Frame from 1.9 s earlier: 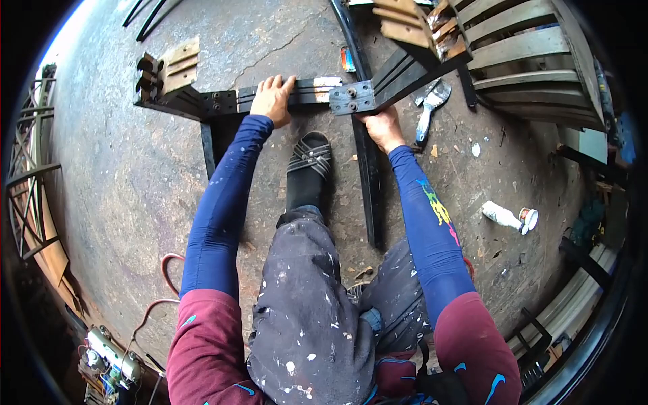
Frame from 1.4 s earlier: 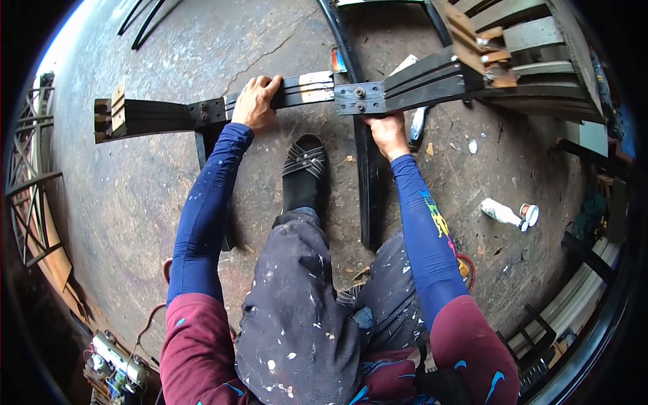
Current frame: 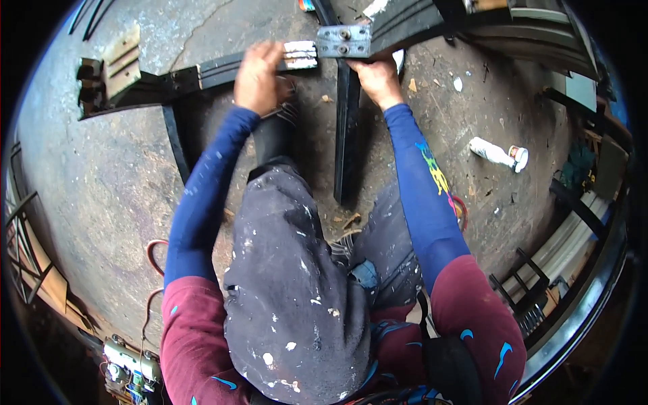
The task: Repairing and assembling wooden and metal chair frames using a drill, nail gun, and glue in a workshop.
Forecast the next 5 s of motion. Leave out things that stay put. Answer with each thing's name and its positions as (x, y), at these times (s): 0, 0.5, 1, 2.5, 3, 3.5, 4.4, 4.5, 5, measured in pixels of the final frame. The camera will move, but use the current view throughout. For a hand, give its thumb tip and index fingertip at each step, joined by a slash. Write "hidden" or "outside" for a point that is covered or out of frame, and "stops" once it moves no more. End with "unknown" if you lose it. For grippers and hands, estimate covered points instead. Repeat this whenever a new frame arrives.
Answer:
black chair leg with corner bracket: (346, 132) (330, 131) (333, 131) (366, 136) (359, 151) (322, 145) (333, 150) stops
curved black grooved rail with end plate: (410, 20) (407, 62) (376, 47) (492, 145) (462, 135) (417, 121) (422, 139) stops
left hand: (283, 75)/(283, 42) (347, 105)/(336, 83) (345, 106)/(342, 86) (416, 119)/(419, 83) (415, 125)/(412, 104) (344, 93)/(351, 94) (351, 95)/(362, 105) stops
right hand: (344, 59)/(350, 47) (359, 77)/(372, 31) (348, 70)/(350, 54) (461, 145)/(464, 107) (442, 139)/(425, 107) (388, 123)/(385, 117) (379, 115)/(379, 107) (382, 114)/(383, 106) (386, 110)/(382, 118)

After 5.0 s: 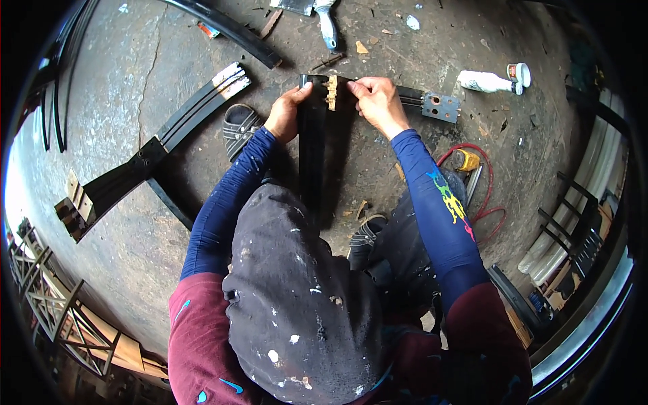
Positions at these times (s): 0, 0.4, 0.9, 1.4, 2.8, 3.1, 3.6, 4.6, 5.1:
black chair leg with corner bracket: (312, 147) (308, 154) (304, 156) (325, 139) (314, 167) (309, 170) (277, 149) (286, 153) (290, 164)
curved black grooved rail with end plate: (405, 98) (395, 99) (385, 89) (394, 68) (398, 102) (383, 101) (349, 92) (369, 112) (350, 122)
left hand: (308, 83)/(322, 89) (307, 82)/(319, 88) (283, 74)/(304, 75) (258, 46)/(299, 46) (288, 79)/(309, 89) (295, 83)/(314, 92) (273, 79)/(295, 86) (291, 106)/(294, 111) (267, 129)/(270, 116)
right hand: (347, 86)/(350, 95) (342, 90)/(344, 87) (400, 109)/(389, 69) (423, 65)/(414, 36) (367, 105)/(352, 78) (365, 125)/(362, 95) (486, 200)/(491, 196) unknown

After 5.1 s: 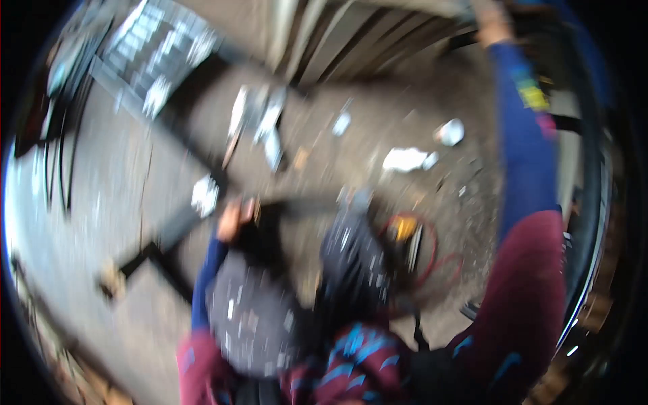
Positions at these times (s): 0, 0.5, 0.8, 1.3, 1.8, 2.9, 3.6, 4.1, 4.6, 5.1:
black chair leg with corner bracket: (263, 241) (271, 221) (268, 227) (267, 226) (268, 226) (269, 225) (271, 224) (270, 223) (267, 242) (272, 249)
curved black grooved rail with end plate: (309, 207) (326, 194) (322, 192) (310, 193) (305, 194) (309, 197) (309, 193) (310, 193) (324, 198) (308, 210)
gray and yellow cordless drill: hidden (537, 116) (374, 201) (342, 197) (336, 203) (327, 198) (315, 188) (318, 185) (316, 238) (327, 208)
left hand: (245, 212)/(247, 203) (261, 194)/(263, 192) (264, 193)/(268, 190) (264, 190)/(267, 188) (265, 189)/(268, 186) (266, 189)/(269, 186) (265, 189)/(267, 184) (268, 192)/(271, 187) (260, 216)/(273, 195) (259, 220)/(272, 199)
right hand: (453, 22)/outside (535, 115)/(535, 72) (351, 222)/(356, 221) (326, 215)/(330, 211) (318, 224)/(323, 223) (315, 222)/(312, 217) (300, 211)/(307, 212) (307, 208)/(308, 206) (315, 255)/(309, 234) (314, 233)/(311, 232)

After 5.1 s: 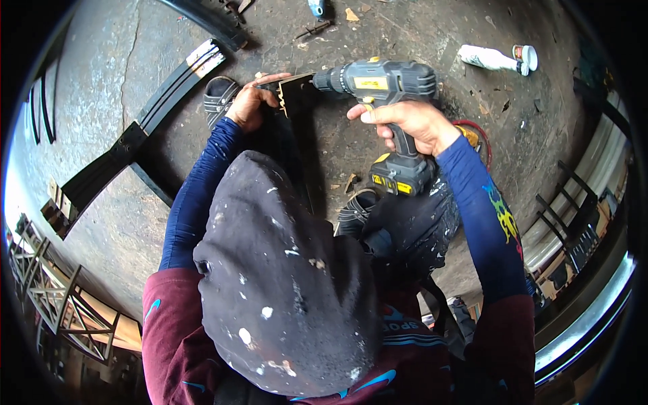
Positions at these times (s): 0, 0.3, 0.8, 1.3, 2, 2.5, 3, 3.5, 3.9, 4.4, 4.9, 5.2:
black chair leg with corner bracket: (291, 144) (288, 143) (286, 137) (285, 129) (286, 132) (287, 131) (287, 131) (286, 135) (283, 138) (287, 137) (291, 124) (297, 112)
curved black grooved rail with end plate: (344, 91) (336, 90) (342, 95) (338, 95) (345, 101) (347, 100) (347, 100) (348, 86) (359, 80) (363, 84) (367, 93) (363, 83)
gray and yellow cordless drill: (385, 82) (374, 85) (384, 91) (380, 92) (385, 89) (389, 90) (389, 91) (394, 101) (387, 117) (383, 122) (388, 125) (384, 119)
left hand: (273, 103)/(293, 77) (272, 104)/(293, 78) (277, 104)/(297, 78) (277, 100)/(298, 75) (278, 104)/(300, 78) (279, 104)/(300, 79) (279, 103)/(300, 77) (278, 103)/(300, 78) (276, 99)/(297, 76) (279, 99)/(301, 77) (296, 111)/(311, 81) (297, 100)/(308, 74)
right hand: (363, 117)/(354, 116) (352, 123)/(354, 117) (359, 117)/(361, 109) (355, 119)/(355, 117) (360, 116)/(365, 117) (365, 119)/(368, 117) (365, 118)/(369, 122) (369, 129)/(357, 126) (365, 146)/(352, 144) (359, 148)/(348, 147) (369, 145)/(357, 146) (362, 148)/(353, 149)

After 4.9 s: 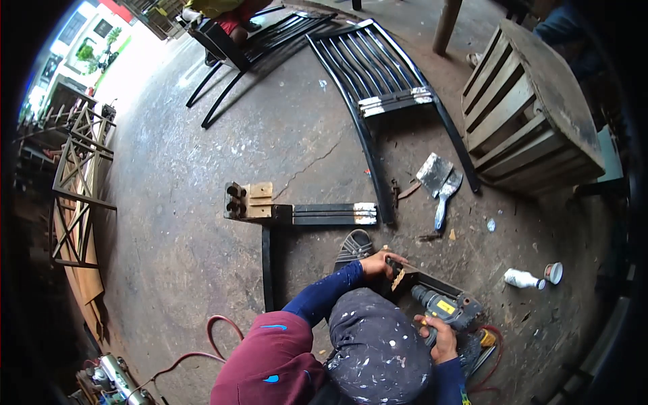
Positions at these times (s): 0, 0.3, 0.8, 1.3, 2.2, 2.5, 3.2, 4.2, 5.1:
black chair leg with corner bracket: (381, 286) (388, 280) (389, 274) (385, 284) (375, 284) (375, 285) (376, 288) (360, 300) (370, 296)
gray and yellow cordless drill: (446, 308) (445, 304) (451, 299) (449, 310) (445, 310) (446, 311) (447, 311) (481, 227) (447, 301)
left hand: (389, 278)/(408, 264) (393, 272)/(408, 259) (395, 268)/(407, 257) (391, 273)/(405, 262) (387, 266)/(402, 258) (387, 267)/(402, 259) (390, 268)/(405, 258) (378, 263)/(386, 248) (390, 263)/(404, 253)
right hand: (430, 316)/(421, 315) (426, 317)/(418, 316) (432, 310)/(432, 314) (429, 318)/(427, 327) (424, 321)/(422, 325) (425, 321)/(422, 327) (428, 322)/(419, 321) (482, 240)/(496, 218) (430, 317)/(422, 313)

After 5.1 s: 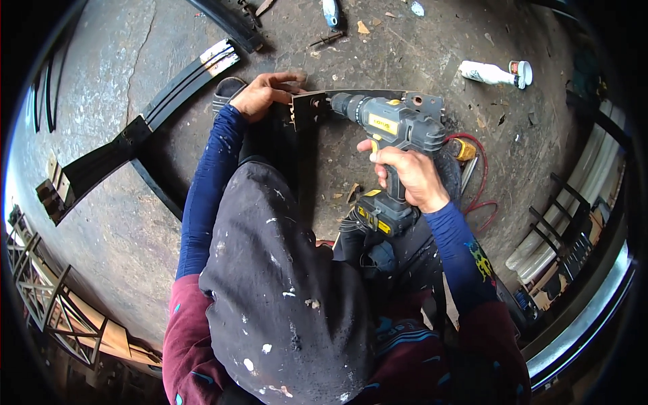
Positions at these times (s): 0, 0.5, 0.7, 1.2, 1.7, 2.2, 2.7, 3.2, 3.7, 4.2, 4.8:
black chair leg with corner bracket: (287, 152) (283, 152) (284, 148) (285, 146) (287, 148) (287, 151) (283, 153) (292, 170) (293, 165) (273, 118) (294, 102)
curved black grooved rail with end plate: (373, 96) (371, 98) (372, 98) (371, 95) (369, 94) (368, 99) (373, 102) (386, 106) (385, 99) (349, 97) (415, 99)
gray and yellow cordless drill: (393, 123) (377, 131) (381, 127) (392, 126) (397, 128) (398, 137) (497, 156) (492, 135) (491, 120) stops
left hand: (288, 99)/(305, 78) (288, 100)/(305, 84) (288, 100)/(306, 85) (284, 101)/(307, 76) (289, 98)/(308, 73) (288, 94)/(306, 73) (292, 86)/(282, 86) (303, 103)/(297, 90) (288, 109)/(282, 90) (272, 49)/(265, 22) (282, 19)/outside
right hand: (376, 154)/(363, 150) (360, 161)/(351, 152) (354, 150)/(354, 150) (364, 153)/(363, 158) (380, 162)/(369, 150) (384, 168)/(365, 158) (499, 171)/(505, 133) (483, 144)/(504, 130) (481, 133)/(497, 117) (357, 113)/(347, 77) (306, 52)/(302, 34)

